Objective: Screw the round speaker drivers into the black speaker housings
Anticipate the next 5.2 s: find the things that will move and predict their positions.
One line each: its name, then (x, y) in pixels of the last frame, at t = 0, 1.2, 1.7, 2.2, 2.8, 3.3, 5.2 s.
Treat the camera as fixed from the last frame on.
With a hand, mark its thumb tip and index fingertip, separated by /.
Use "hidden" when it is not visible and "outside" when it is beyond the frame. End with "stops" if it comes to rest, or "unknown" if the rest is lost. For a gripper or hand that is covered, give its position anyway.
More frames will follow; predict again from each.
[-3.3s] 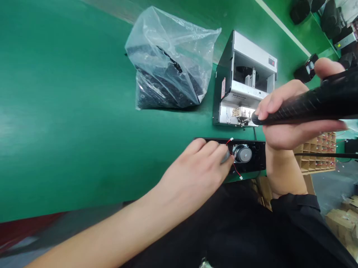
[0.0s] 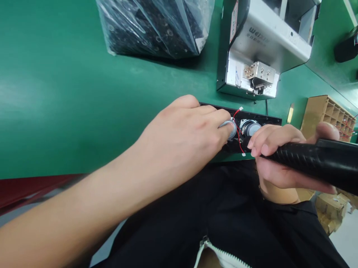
black electric screwdriver: (313, 161) hidden outside hidden hidden (320, 106) outside

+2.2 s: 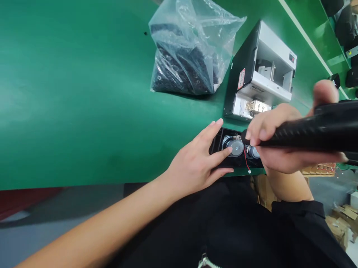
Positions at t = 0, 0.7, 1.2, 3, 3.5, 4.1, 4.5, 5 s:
black electric screwdriver: (308, 133) (277, 126) (292, 137) (331, 98) (334, 115) (305, 174) (316, 183) (315, 187)
black speaker housing with two round drivers: (242, 150) (237, 151) (238, 153) (247, 152) (247, 154) (237, 155) (239, 156) (239, 159)
left hand: (227, 166)/(232, 149) (231, 170)/(232, 150) (230, 167)/(232, 150) (231, 166)/(225, 125) (231, 165)/(225, 125) (233, 170)/(228, 134) (223, 158)/(227, 157) (216, 161)/(222, 162)
right hand: (291, 154)/(281, 78) (292, 154)/(265, 93) (270, 161)/(238, 113) (353, 107)/(312, 48) outside outside/(340, 140) outside outside

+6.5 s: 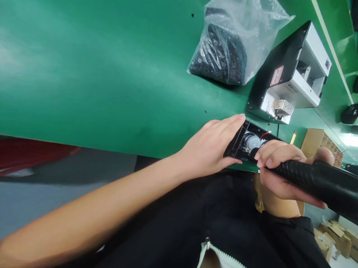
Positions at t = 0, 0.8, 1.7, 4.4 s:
black electric screwdriver: (310, 179) (312, 178) (311, 178) (319, 181)
black speaker housing with two round drivers: (260, 145) (259, 146) (259, 146) (265, 155)
left hand: (241, 161)/(247, 116) (239, 161)/(248, 117) (240, 161)/(248, 116) (215, 152)/(242, 125)
right hand: (328, 210)/(329, 154) (347, 230)/(335, 157) (340, 226)/(336, 163) (311, 203)/(291, 140)

